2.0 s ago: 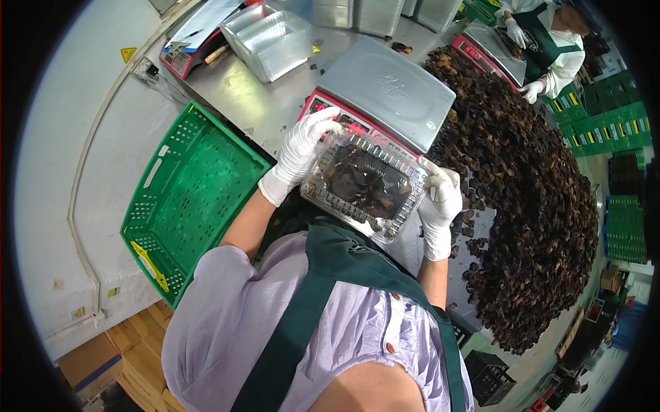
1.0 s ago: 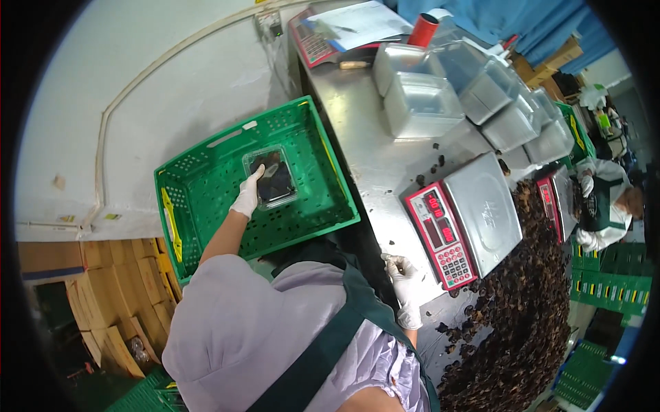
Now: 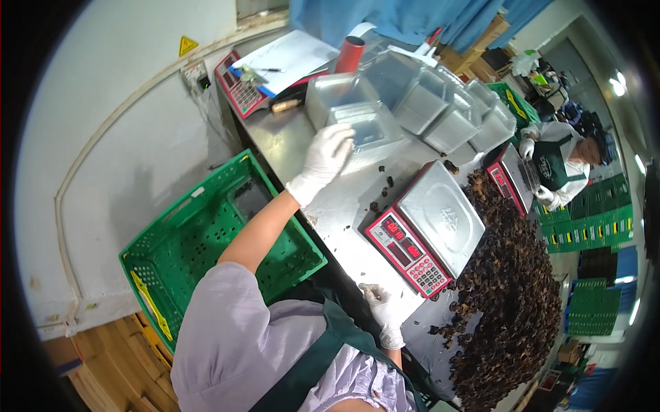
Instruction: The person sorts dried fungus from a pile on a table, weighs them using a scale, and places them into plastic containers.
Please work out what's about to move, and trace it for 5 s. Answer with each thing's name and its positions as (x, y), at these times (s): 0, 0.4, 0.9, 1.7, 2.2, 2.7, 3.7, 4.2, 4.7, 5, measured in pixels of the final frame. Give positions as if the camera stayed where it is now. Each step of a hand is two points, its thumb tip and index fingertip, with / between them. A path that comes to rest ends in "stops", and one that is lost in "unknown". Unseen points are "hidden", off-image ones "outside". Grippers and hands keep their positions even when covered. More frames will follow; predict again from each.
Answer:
empty clear plastic clamshell container: (358, 122) (348, 113) (366, 88) (452, 218) stops
left hand: (349, 144)/(350, 134) (363, 139)/(355, 138) (374, 137)/(368, 126) (435, 245)/(443, 237) (429, 316)/(445, 305) (420, 321)/(434, 316) stops
right hand: (365, 290)/(364, 289) (398, 301)/(396, 301) (416, 320)/(414, 319) (424, 319)/(434, 320) (450, 327)/(460, 328) (497, 332)/(500, 332) (502, 327)/(505, 333) (500, 333)/(501, 333) (489, 352)/(491, 350) (475, 384)/(481, 376)

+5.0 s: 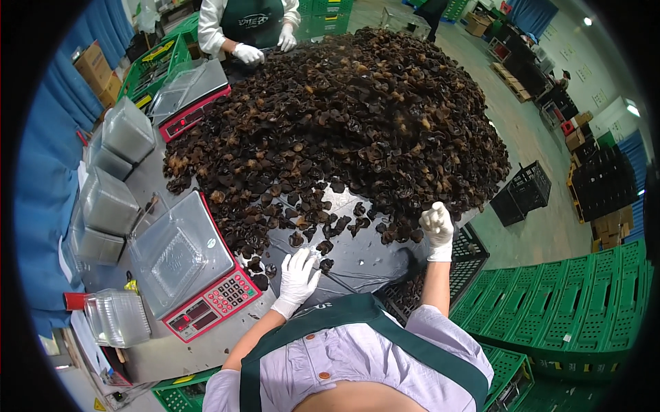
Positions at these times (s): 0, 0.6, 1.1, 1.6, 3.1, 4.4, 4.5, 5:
left hand: (318, 275)/(314, 257) (319, 274)/(314, 257) (319, 274)/(313, 258) (316, 256)/(312, 245) (377, 288)/(382, 269) (377, 288)/(386, 263) (354, 280)/(360, 258) (281, 244)/(274, 230)
right hand: (440, 220)/(432, 204) (371, 139)/(392, 128) (357, 148)/(358, 140) (332, 165)/(347, 148) (270, 315)/(271, 311) (263, 315)/(267, 308) (261, 272)/(265, 266) (295, 175)/(297, 171)

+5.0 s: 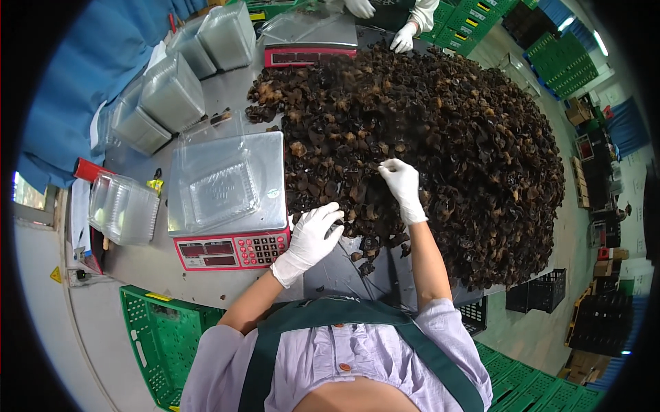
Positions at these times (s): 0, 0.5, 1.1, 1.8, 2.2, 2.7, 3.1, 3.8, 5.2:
left hand: (340, 229)/(341, 213) (364, 211)/(363, 183) (341, 235)/(342, 223) (346, 247)/(344, 221) (339, 248)/(341, 225) (333, 264)/(338, 248) (325, 266)/(332, 252) (351, 271)/(358, 254) (370, 227)/(370, 196)
right hand: (381, 170)/(385, 167) (482, 298)/(487, 297) (377, 226)/(390, 208) (374, 224)/(378, 205) (396, 223)/(407, 209) (365, 268)/(370, 252) (413, 241)/(415, 234) (374, 257)/(381, 243) (374, 233)/(389, 209)

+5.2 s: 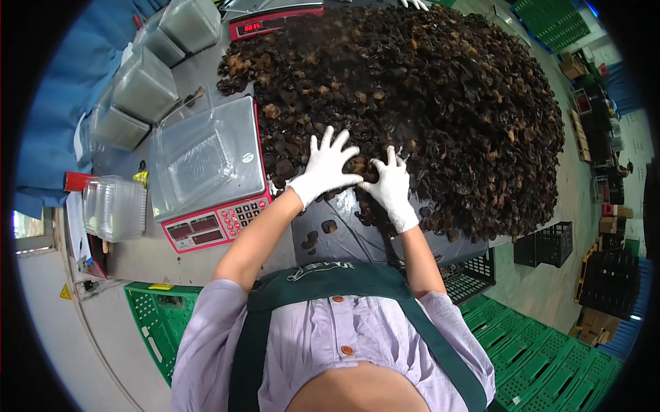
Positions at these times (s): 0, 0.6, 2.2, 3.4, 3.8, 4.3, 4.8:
left hand: (357, 180)/(353, 148) (328, 228)/(335, 193) (363, 174)/(367, 132) unknown
right hand: (363, 186)/(376, 159) (366, 228)/(380, 201) (375, 204)/(390, 177) (372, 204)/(387, 176) (375, 204)/(390, 179) (375, 202)/(391, 177) (370, 205)/(387, 180)

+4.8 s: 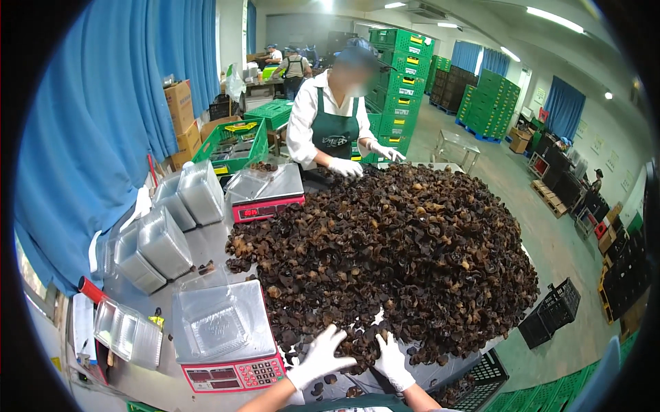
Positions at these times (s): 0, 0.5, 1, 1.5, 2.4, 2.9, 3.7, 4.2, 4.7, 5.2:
left hand: (354, 361)/(344, 332) (352, 357)/(350, 353) (321, 367)/(318, 362) (331, 371)/(327, 355) (323, 366)/(322, 348) (324, 376)/(322, 359) (325, 371)/(322, 349) (342, 360)/(325, 332) (338, 375)/(338, 368) (320, 355)/(321, 341)
right hand: (367, 358)/(378, 335) (372, 353)/(376, 334) (375, 367)/(376, 359) (361, 351)/(365, 334) (383, 349)/(386, 343) (376, 352)/(384, 343) (397, 322)/(390, 320) (394, 323)/(405, 312) (352, 375)/(355, 365) (370, 320)/(376, 306)

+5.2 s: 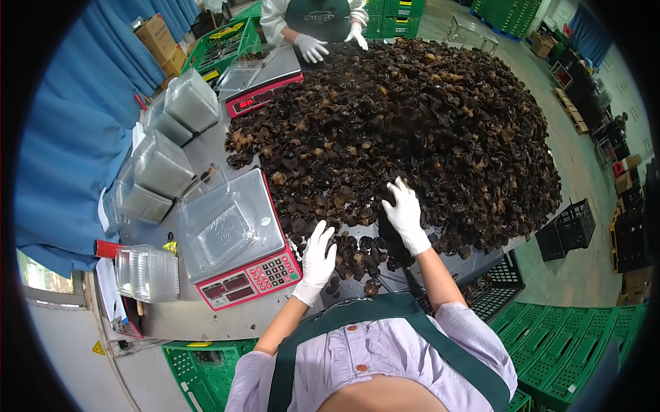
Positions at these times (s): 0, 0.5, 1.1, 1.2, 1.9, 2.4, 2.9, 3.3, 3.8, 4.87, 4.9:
left hand: (332, 246)/(332, 229) (356, 278)/(348, 256) (366, 283)/(356, 238) (369, 269)/(357, 225) (371, 235)/(371, 210) (379, 258)/(376, 223) (400, 252)/(403, 220) (382, 244)/(387, 229) (376, 229)/(378, 221) (297, 188)/(310, 179) (297, 188)/(310, 179)
right hand: (384, 202)/(390, 186) (380, 251)/(381, 244) (390, 263)/(414, 228) (388, 257)/(413, 225) (374, 238)/(379, 223) (383, 251)/(386, 228) (401, 252)/(409, 235) (389, 250)/(394, 234) (380, 240)/(383, 224) unknown

